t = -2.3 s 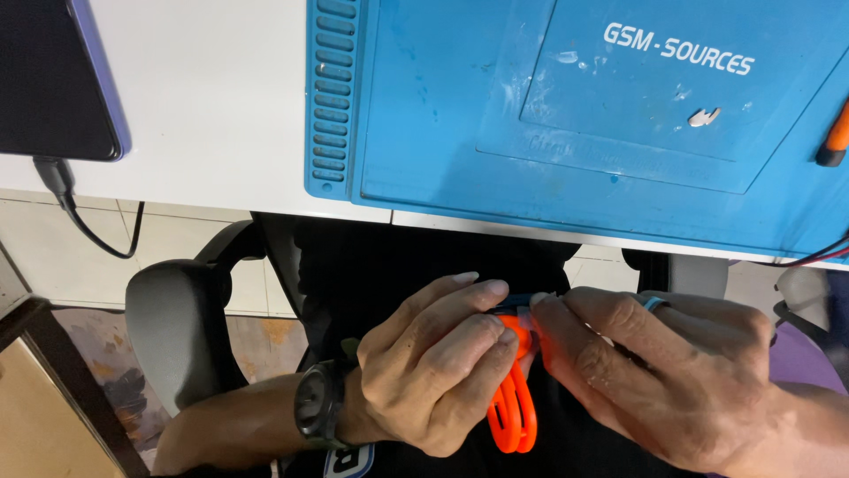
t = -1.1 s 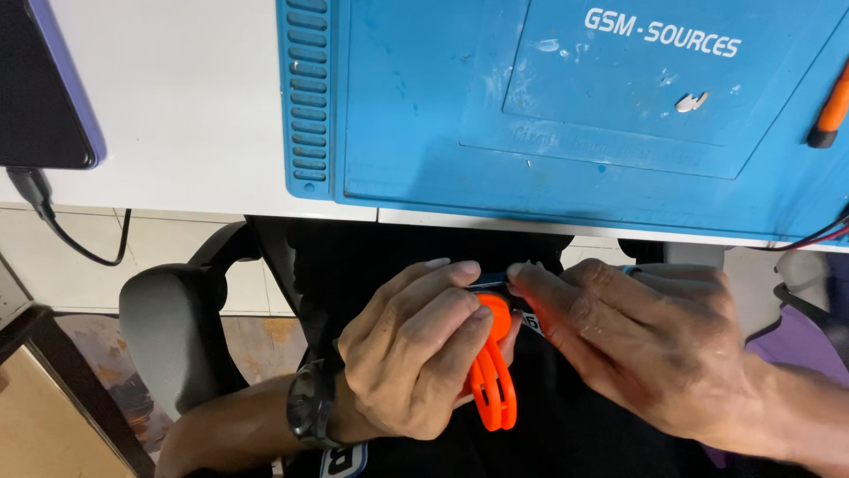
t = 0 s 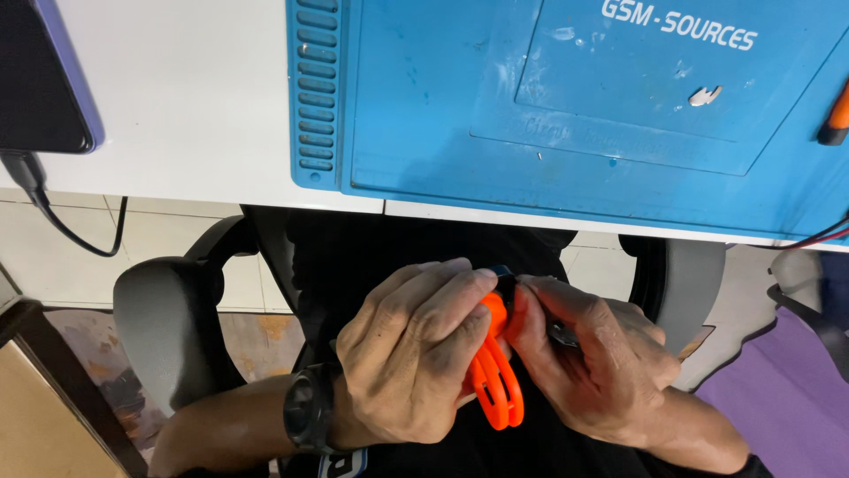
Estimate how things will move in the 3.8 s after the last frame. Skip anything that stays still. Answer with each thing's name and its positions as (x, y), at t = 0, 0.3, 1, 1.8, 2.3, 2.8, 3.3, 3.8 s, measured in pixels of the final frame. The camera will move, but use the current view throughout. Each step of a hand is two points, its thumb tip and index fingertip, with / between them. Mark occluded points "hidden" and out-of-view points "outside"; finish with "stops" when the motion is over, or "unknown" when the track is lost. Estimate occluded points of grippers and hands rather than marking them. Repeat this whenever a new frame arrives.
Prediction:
orange suction cup with handles: (495, 358) (493, 360) (495, 365) (501, 356) (472, 354) (463, 376) (461, 356) (464, 365)
dark phone with blue frame: (501, 279) (503, 279) (503, 280) (505, 274) (500, 280) (485, 292) (477, 276) (476, 284)
small metal blade: (704, 96) (704, 96) (704, 96) (704, 96) (704, 96) (635, 160) (569, 223) (504, 284)
left hand: (482, 316)/(483, 308) (476, 310)/(481, 319) (482, 308)/(487, 316) (489, 314)/(489, 309) (530, 327)/(478, 302) (501, 353)/(456, 330) (492, 333)/(451, 315) (467, 327)/(451, 326)
right hand: (521, 296)/(539, 285) (522, 297)/(540, 292) (519, 299)/(537, 281) (523, 320)/(532, 290) (806, 99)/outside (719, 87)/(724, 70) (586, 254)/(619, 234) (512, 298)/(551, 272)

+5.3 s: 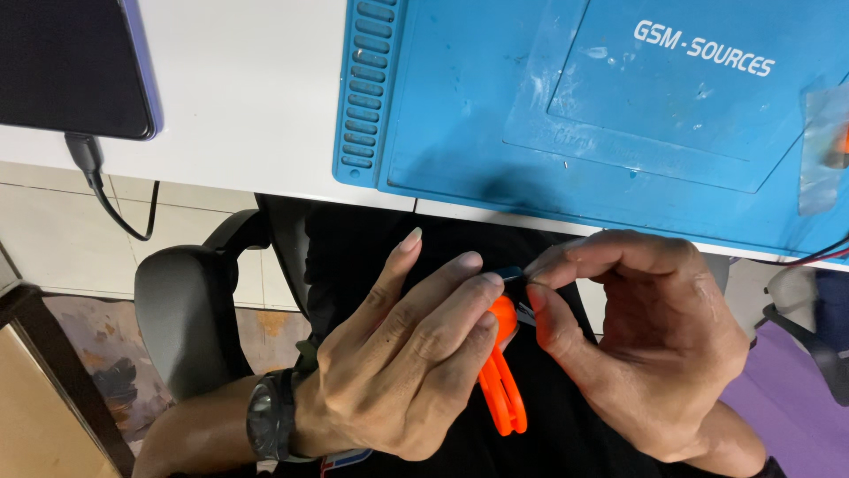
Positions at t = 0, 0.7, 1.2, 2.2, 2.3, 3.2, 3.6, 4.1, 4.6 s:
orange suction cup with handles: (499, 361) (495, 362) (493, 362) (496, 366) (496, 366) (496, 363) (481, 350) (483, 353) (489, 343)
dark phone with blue frame: (509, 279) (508, 279) (509, 279) (514, 282) (513, 282) (514, 279) (499, 273) (499, 274) (493, 262)
left hand: (512, 324)/(489, 327) (499, 336)/(489, 319) (497, 339)/(489, 318) (489, 341)/(486, 334) (492, 333)/(485, 331) (491, 336)/(490, 328) (499, 347)/(476, 317) (490, 347)/(475, 324) (471, 340)/(470, 314)
right hand: (539, 305)/(584, 258) (535, 297)/(575, 257) (536, 297)/(571, 258) (538, 294)/(575, 257) (537, 293)/(573, 254) (538, 290)/(576, 257) (535, 291)/(584, 272) (526, 290)/(579, 277) (503, 291)/(546, 272)

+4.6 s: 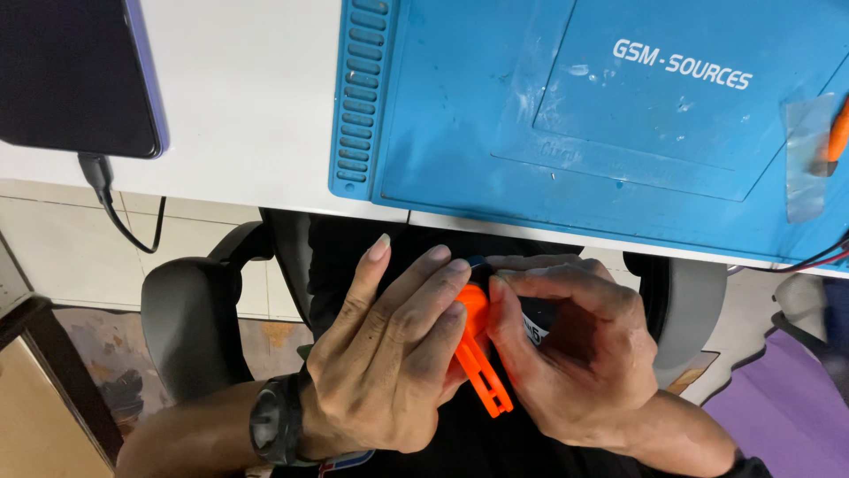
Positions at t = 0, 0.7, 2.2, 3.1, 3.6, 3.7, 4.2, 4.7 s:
orange suction cup with handles: (475, 348) (453, 358) (457, 363) (458, 357) (458, 357) (457, 357) (480, 381) (480, 355)
dark phone with blue frame: (479, 270) (473, 276) (477, 279) (480, 274) (480, 274) (480, 274) (500, 275) (489, 259)
left hand: (457, 345)/(458, 320) (477, 348)/(453, 325) (482, 354)/(454, 331) (488, 349)/(454, 331) (485, 351)/(451, 333) (484, 353)/(450, 332) (509, 374)/(468, 347) (499, 353)/(462, 310)
right hand: (494, 298)/(533, 279) (499, 294)/(530, 281) (502, 295)/(535, 279) (506, 293)/(536, 277) (504, 294)/(534, 278) (503, 293)/(533, 280) (529, 315)/(589, 321) (510, 283)/(526, 268)

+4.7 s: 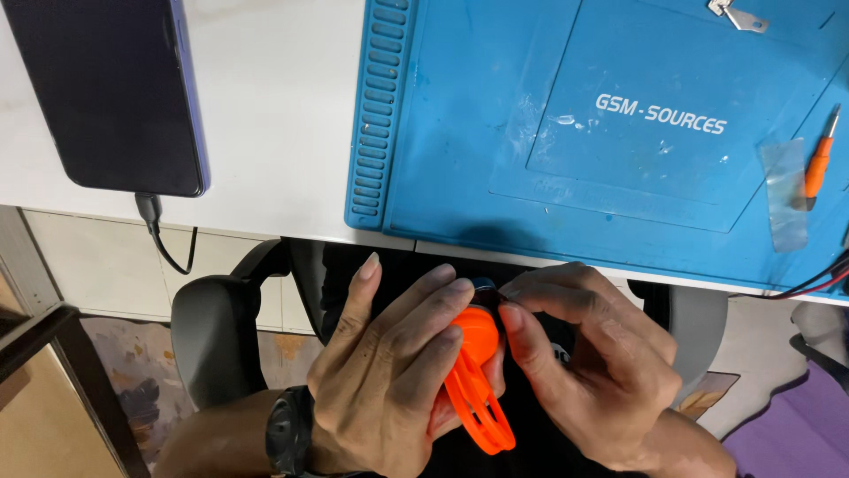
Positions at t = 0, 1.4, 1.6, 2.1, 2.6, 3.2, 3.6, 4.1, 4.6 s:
orange suction cup with handles: (475, 376) (475, 383) (475, 380) (478, 397) (478, 401) (482, 401) (490, 399) (502, 379) (510, 350)
dark phone with blue frame: (484, 291) (485, 299) (486, 297) (494, 310) (499, 315) (504, 314) (511, 313) (527, 298) (542, 272)
left hand: (492, 374)/(459, 335) (477, 389)/(457, 350) (468, 409)/(460, 348) (508, 387)/(470, 354) (500, 401)/(466, 371) (484, 386)/(471, 370) (477, 379)/(481, 358) (521, 407)/(493, 337) (544, 381)/(511, 296)
right hand: (505, 310)/(520, 297) (506, 325)/(519, 313) (503, 318)/(514, 315) (516, 326)/(519, 325) (521, 325)/(521, 328) (524, 325)/(525, 330) (530, 326)/(531, 331) (543, 311)/(542, 320) (554, 296)/(555, 289)

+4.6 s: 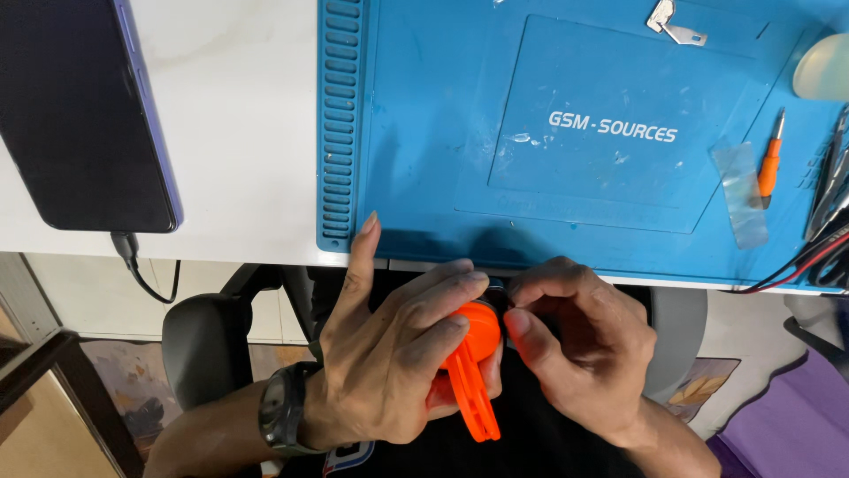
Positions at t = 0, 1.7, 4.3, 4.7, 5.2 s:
orange suction cup with handles: (468, 368) (475, 382) (479, 382) (477, 383) (468, 376)
dark phone with blue frame: (496, 291) (490, 310) (496, 309) (493, 309) (486, 302)
translucent plastic bottle: (824, 68) (822, 303) (823, 84) stops
left hand: (504, 396)/(465, 317) (509, 384)/(468, 346) (520, 392)/(472, 347) (507, 393)/(471, 344) (492, 381)/(462, 343)
right hand: (518, 308)/(520, 302) (756, 269)/(833, 277) unknown

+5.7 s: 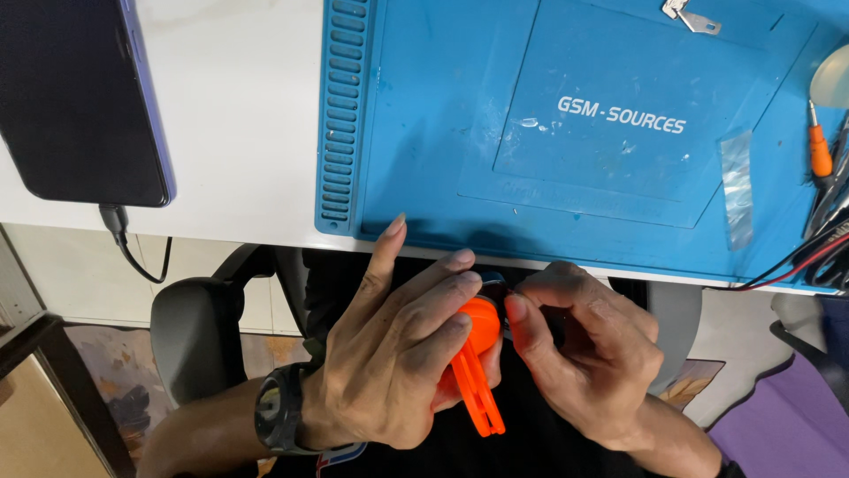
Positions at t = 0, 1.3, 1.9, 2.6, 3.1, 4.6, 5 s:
left hand: (502, 363)/(469, 324) (507, 376)/(473, 347) (497, 371)/(473, 343) (472, 359)/(467, 333) (480, 358)/(456, 333) (446, 351)/(456, 337) (488, 360)/(450, 338)
right hand: (514, 303)/(523, 304) (522, 314)/(524, 315) (515, 308)/(536, 318) (507, 304)/(516, 309) (505, 300)/(514, 296) (502, 307)/(511, 305) (500, 308)/(506, 307)

